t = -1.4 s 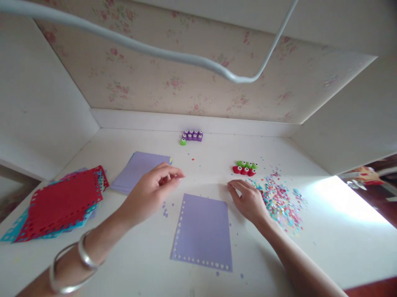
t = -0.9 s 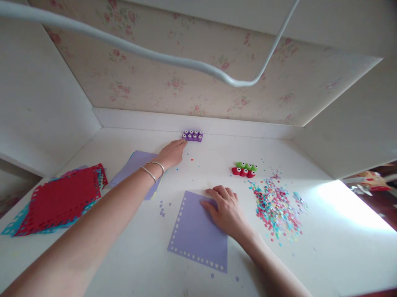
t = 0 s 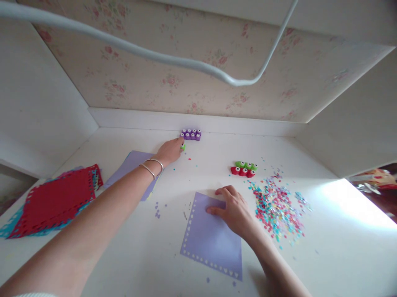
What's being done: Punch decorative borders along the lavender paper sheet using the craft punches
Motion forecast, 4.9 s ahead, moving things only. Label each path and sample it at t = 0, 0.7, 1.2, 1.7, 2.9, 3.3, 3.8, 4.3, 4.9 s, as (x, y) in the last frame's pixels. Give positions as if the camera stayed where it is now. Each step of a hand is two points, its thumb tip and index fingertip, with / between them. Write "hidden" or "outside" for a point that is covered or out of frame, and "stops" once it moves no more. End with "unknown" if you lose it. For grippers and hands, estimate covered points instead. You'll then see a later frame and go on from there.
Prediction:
green craft punch: (183, 148) (182, 192) (184, 195) (182, 195) (186, 196) (187, 198) stops
left hand: (185, 150)/(184, 144) (182, 196)/(183, 191) (183, 199)/(185, 192) (183, 198)/(186, 191) (186, 200)/(188, 190) (187, 203)/(192, 192) stops
right hand: (210, 208)/(214, 195) (212, 197)/(207, 193) (210, 196)/(206, 195) (210, 196)/(205, 195) (208, 199)/(201, 199) (208, 200)/(202, 199) (209, 200)/(203, 202) (208, 199)/(203, 199) (206, 202)/(203, 197)

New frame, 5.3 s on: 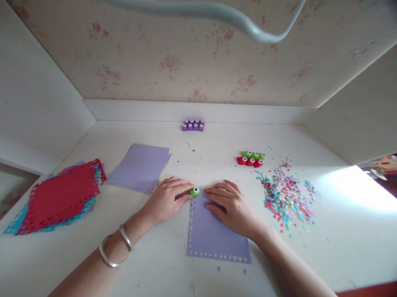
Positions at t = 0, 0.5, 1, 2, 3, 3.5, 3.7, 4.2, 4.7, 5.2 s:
lavender paper sheet with punched border: (218, 226) (218, 225) (218, 224) (218, 224) (212, 204) (191, 178) (174, 161) (172, 168) (192, 187) (207, 210)
green craft punch: (195, 191) (194, 192) (196, 193) (193, 195) (161, 192) stops
left hand: (192, 195)/(196, 188) (193, 195)/(197, 188) (197, 188)/(198, 185) (196, 186)/(194, 193) (200, 236)/(207, 219) (169, 192)/(172, 183) (152, 181)/(152, 174) (148, 189)/(151, 180) (160, 202)/(171, 190) (176, 225)/(197, 222)
right hand: (208, 206)/(203, 197) (208, 205)/(203, 198) (208, 206)/(203, 198) (208, 206)/(204, 199) outside (261, 197)/(252, 194) (238, 209)/(228, 205) (242, 196)/(232, 186) (233, 275)/(212, 266) (235, 183)/(222, 179)

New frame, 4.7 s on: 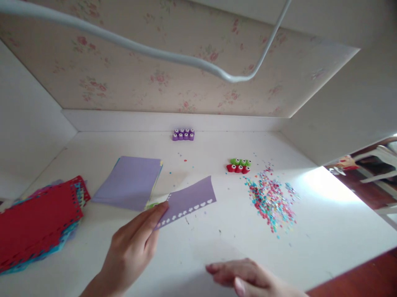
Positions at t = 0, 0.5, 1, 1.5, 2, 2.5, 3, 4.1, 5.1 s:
lavender paper sheet with punched border: (187, 200) (203, 222) (209, 232) (211, 239) (210, 233) (211, 234) (210, 232) (210, 236) (220, 219)
green craft punch: (152, 205) (152, 205) (152, 205) (146, 213) (203, 165) (228, 162) hidden (229, 162) (229, 162)
purple craft punch: (191, 136) (191, 136) (191, 136) (191, 136) (191, 136) (191, 136) (191, 136) (191, 136) (175, 200)
left hand: (155, 220)/(166, 207) (172, 243)/(193, 236) (198, 273)/(199, 251) (194, 270)/(199, 251) (200, 281)/(201, 251) (202, 284)/(203, 253) (198, 268)/(199, 250) (193, 250)/(198, 248) (174, 204)/(178, 198)
right hand: (232, 288)/(211, 281) (228, 192)/(215, 189) (202, 190)/(195, 185) (148, 209)/(140, 210) (205, 165)/(204, 163) (228, 161)/(231, 162) (193, 141)/(192, 133) (190, 196)/(179, 190) (218, 205)/(216, 190)

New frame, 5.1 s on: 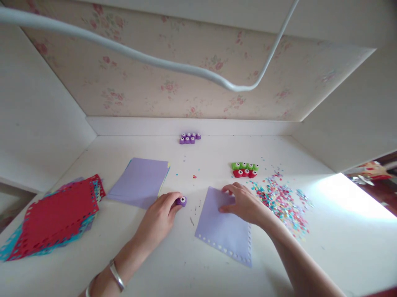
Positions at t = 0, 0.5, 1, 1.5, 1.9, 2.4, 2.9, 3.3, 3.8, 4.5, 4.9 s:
lavender paper sheet with punched border: (226, 223) (219, 219) (218, 224) (218, 222) (219, 222) (215, 216) (213, 211) (214, 210) stops
purple craft punch: (181, 201) (184, 204) (187, 207) (188, 208) (188, 208) (188, 215) (188, 220) (189, 221) (190, 222) (195, 220) (194, 219)
left hand: (180, 204)/(184, 198) (181, 207)/(187, 198) (182, 209)/(190, 200) (183, 211)/(190, 201) (183, 211)/(191, 202) (186, 218)/(194, 208) (184, 221)/(193, 213) (183, 224)/(193, 216) (183, 226)/(191, 218) (192, 217)/(194, 217) (191, 217)/(187, 225)
right hand: (223, 209)/(222, 194) (221, 198)/(222, 199) (212, 205)/(213, 201) (211, 202)/(208, 199) (211, 203)/(208, 200) (212, 190)/(208, 175) (213, 219)/(204, 204) (215, 217)/(204, 203) stops

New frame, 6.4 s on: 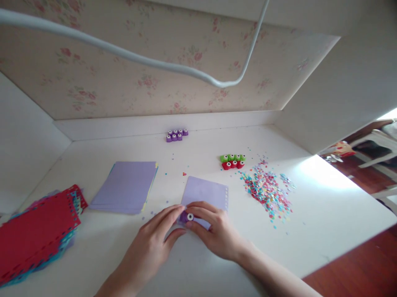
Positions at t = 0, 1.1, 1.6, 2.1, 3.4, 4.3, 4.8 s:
lavender paper sheet with punched border: (204, 202) (204, 202) (204, 202) (204, 202) (214, 210) (210, 226) (214, 225)
purple craft punch: (187, 218) (238, 152) stops
purple craft punch: (179, 138) (179, 138) (180, 138) (173, 163) (176, 206) (177, 207) (180, 211)
left hand: (181, 228)/(184, 208) (166, 221)/(173, 216) (174, 231)/(182, 228) (183, 236)/(188, 228) (175, 212)/(178, 199) (174, 212)/(177, 201) (174, 214)/(181, 204)
right hand: (189, 223)/(182, 215) (235, 147)/(240, 144) (175, 142)/(176, 136) (174, 163)/(170, 161) (209, 194)/(209, 184) (205, 192)/(204, 194) (207, 194)/(207, 196)

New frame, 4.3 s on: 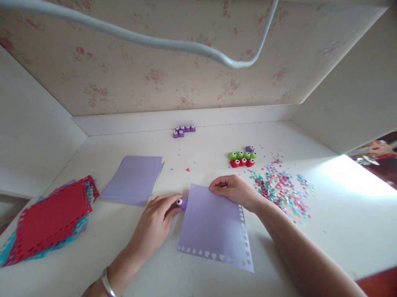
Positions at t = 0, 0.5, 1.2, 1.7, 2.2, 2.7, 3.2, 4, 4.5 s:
lavender paper sheet with punched border: (215, 224) (219, 225) (222, 230) (220, 226) (215, 219) (215, 208) (215, 207) stops
purple craft punch: (182, 203) (185, 208) (184, 207) (187, 211) (187, 214) (191, 223) stops
left hand: (177, 207)/(181, 196) (178, 209)/(185, 200) (179, 210)/(185, 199) (184, 216)/(189, 204) (185, 219)/(191, 209) (187, 228)/(194, 218) (186, 229)/(194, 219) (188, 232)/(193, 214) (194, 219)/(192, 226)
right hand: (210, 190)/(209, 192) (212, 191)/(212, 193) (212, 193)/(212, 195) (211, 189)/(210, 191) (211, 210)/(200, 200) (212, 199)/(201, 190) stops

